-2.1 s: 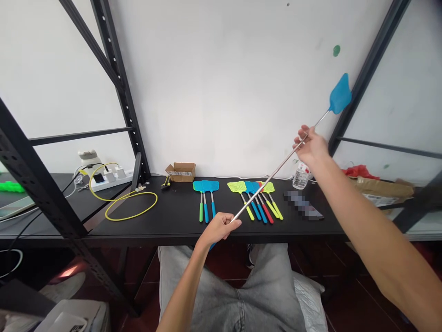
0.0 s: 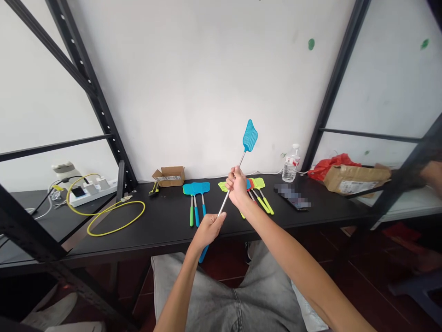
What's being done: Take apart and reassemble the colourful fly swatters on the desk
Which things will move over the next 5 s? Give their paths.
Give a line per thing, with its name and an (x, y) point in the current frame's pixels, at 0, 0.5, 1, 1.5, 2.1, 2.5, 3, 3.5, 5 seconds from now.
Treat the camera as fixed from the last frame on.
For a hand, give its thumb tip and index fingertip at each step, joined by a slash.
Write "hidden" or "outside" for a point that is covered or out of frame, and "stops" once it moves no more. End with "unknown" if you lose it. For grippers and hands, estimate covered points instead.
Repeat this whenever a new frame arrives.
blue telescopic fly swatter: (229, 191) (230, 190) (221, 186) (218, 192) (229, 180) (231, 176) (215, 185) (208, 190) (226, 184)
left hand: (226, 213)/(217, 230) (227, 213)/(217, 231) (221, 211)/(214, 229) (219, 211)/(213, 230) (227, 211)/(219, 224) (226, 212)/(215, 225) (222, 208)/(214, 224) (219, 209)/(212, 227) (222, 213)/(225, 210)
right hand: (238, 161)/(234, 172) (240, 162)/(235, 173) (218, 188)/(215, 201) (213, 202)/(213, 215) (224, 177)/(219, 181) (248, 141)/(241, 146) (220, 153)/(221, 155) (210, 160)/(211, 162) (228, 191)/(228, 191)

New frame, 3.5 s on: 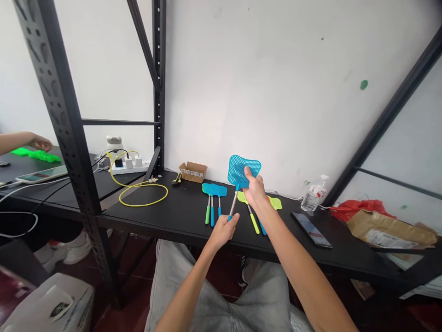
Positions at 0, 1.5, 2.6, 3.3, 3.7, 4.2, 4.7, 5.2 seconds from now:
blue telescopic fly swatter: (236, 193) (246, 193) (245, 205) stops
blue telescopic fly swatter: (220, 202) (220, 202) (220, 202) (229, 188) (253, 202) (261, 216) (270, 226) (264, 228)
left hand: (239, 213)/(228, 229) (241, 218)/(242, 217) (223, 211)/(215, 210) (230, 213)/(225, 216) (253, 231)/(251, 229) (260, 229)/(255, 239) (276, 233)/(270, 251) (250, 240)/(238, 252)
right hand: (245, 166)/(244, 168) (247, 200)/(246, 201) (248, 234)/(243, 238) (249, 230)/(242, 230) (261, 207)/(250, 208) (272, 213)/(262, 213) (282, 211)/(276, 216) (293, 210)/(286, 213)

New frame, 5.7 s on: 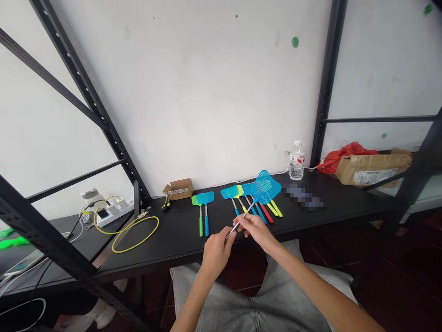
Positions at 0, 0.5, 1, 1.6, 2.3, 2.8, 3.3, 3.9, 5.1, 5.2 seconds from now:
blue telescopic fly swatter: (242, 219) (243, 219) (243, 213) (247, 212) (257, 207) (256, 207) (225, 213) (224, 216) (256, 209) (257, 209)
left hand: (233, 233)/(236, 237) (230, 232)/(226, 243) (218, 229)/(214, 232) (225, 228)/(223, 224) (217, 230)/(216, 228) (210, 230)/(209, 228) (178, 229)/(177, 229) (175, 229)/(173, 230) (193, 234)/(193, 231) (193, 233)/(194, 231)
right hand: (240, 216)/(235, 222) (244, 213)/(239, 219) (258, 200)/(255, 205) (245, 210)/(240, 214) (252, 205)/(248, 210) (259, 200)/(256, 205) (271, 193)/(268, 194) (263, 198)/(257, 199) (290, 188)/(290, 192) (294, 189)/(294, 192)

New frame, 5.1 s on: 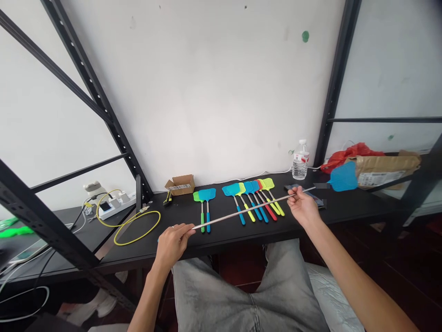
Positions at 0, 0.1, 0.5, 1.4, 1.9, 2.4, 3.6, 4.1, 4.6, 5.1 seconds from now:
left hand: (194, 230)/(195, 227) (194, 228)/(195, 226) (189, 225)/(188, 224) (179, 230)/(182, 226) (190, 228)/(193, 223) (195, 228)/(197, 224) (230, 227)/(232, 223) (229, 227)/(231, 224) (240, 229)/(243, 226) (245, 232)/(246, 228)
right hand: (294, 187)/(294, 191) (298, 188)/(297, 191) (325, 183)/(319, 184) (342, 183)/(324, 183) (324, 182)/(306, 186) (318, 183)/(301, 187) (285, 192)/(269, 196) (286, 194)/(270, 197) (268, 204)/(253, 208) (268, 198)/(254, 205)

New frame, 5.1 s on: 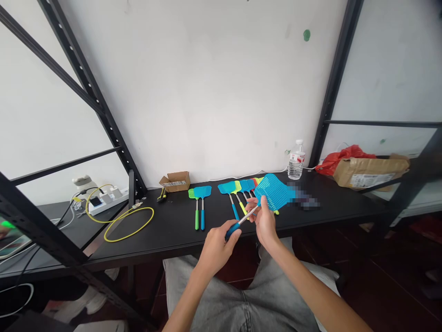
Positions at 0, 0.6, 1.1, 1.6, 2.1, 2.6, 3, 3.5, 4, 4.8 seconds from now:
blue telescopic fly swatter: (255, 208) (229, 194) (223, 198) stops
blue telescopic fly swatter: (202, 203) (202, 203) (202, 203) (204, 200) (190, 202) (186, 205) (195, 198) (241, 201) (238, 216) (238, 215)
green fly swatter: (197, 204) (197, 204) (197, 204) (198, 201) (187, 204) (178, 207) stops
left hand: (239, 230)/(240, 226) (233, 206)/(234, 217) (224, 204)/(223, 211) (215, 202)/(209, 205) (190, 212)/(184, 216) (186, 215)/(181, 219) (194, 211)/(189, 216) (227, 222)/(223, 224) (229, 228)/(228, 228) (227, 226)/(226, 241)
right hand: (263, 197)/(249, 203) (257, 195)/(246, 200) (255, 197)/(244, 204) (255, 197)/(244, 206) (255, 197)/(244, 207) (253, 198)/(243, 207) (253, 199)/(242, 208) (246, 201)/(241, 199) (240, 208)/(234, 211) (243, 206)/(239, 212)

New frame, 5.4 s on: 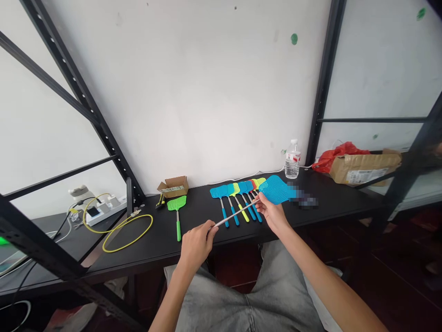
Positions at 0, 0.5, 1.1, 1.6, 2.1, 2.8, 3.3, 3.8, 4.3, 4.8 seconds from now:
blue telescopic fly swatter: (242, 210) (246, 214) (245, 211) (247, 209) (250, 204) (255, 203) (242, 209) (244, 209) (250, 203) (258, 199)
left hand: (215, 227)/(214, 231) (226, 231)/(226, 228) (221, 229)/(222, 229) (219, 229)/(220, 227) (215, 229)/(216, 226) (207, 229)/(209, 229) (219, 229)/(220, 230) (217, 229)/(217, 232) (208, 230)/(209, 229) (199, 229)/(200, 230)
right hand: (260, 193)/(257, 197) (231, 219)/(227, 226) (236, 212)/(231, 220) (240, 207)/(236, 214) (254, 196)/(250, 202) (276, 185)/(274, 191) (246, 203)/(241, 208) (243, 204)/(238, 211) (260, 193)/(256, 199) (273, 186)/(271, 191)

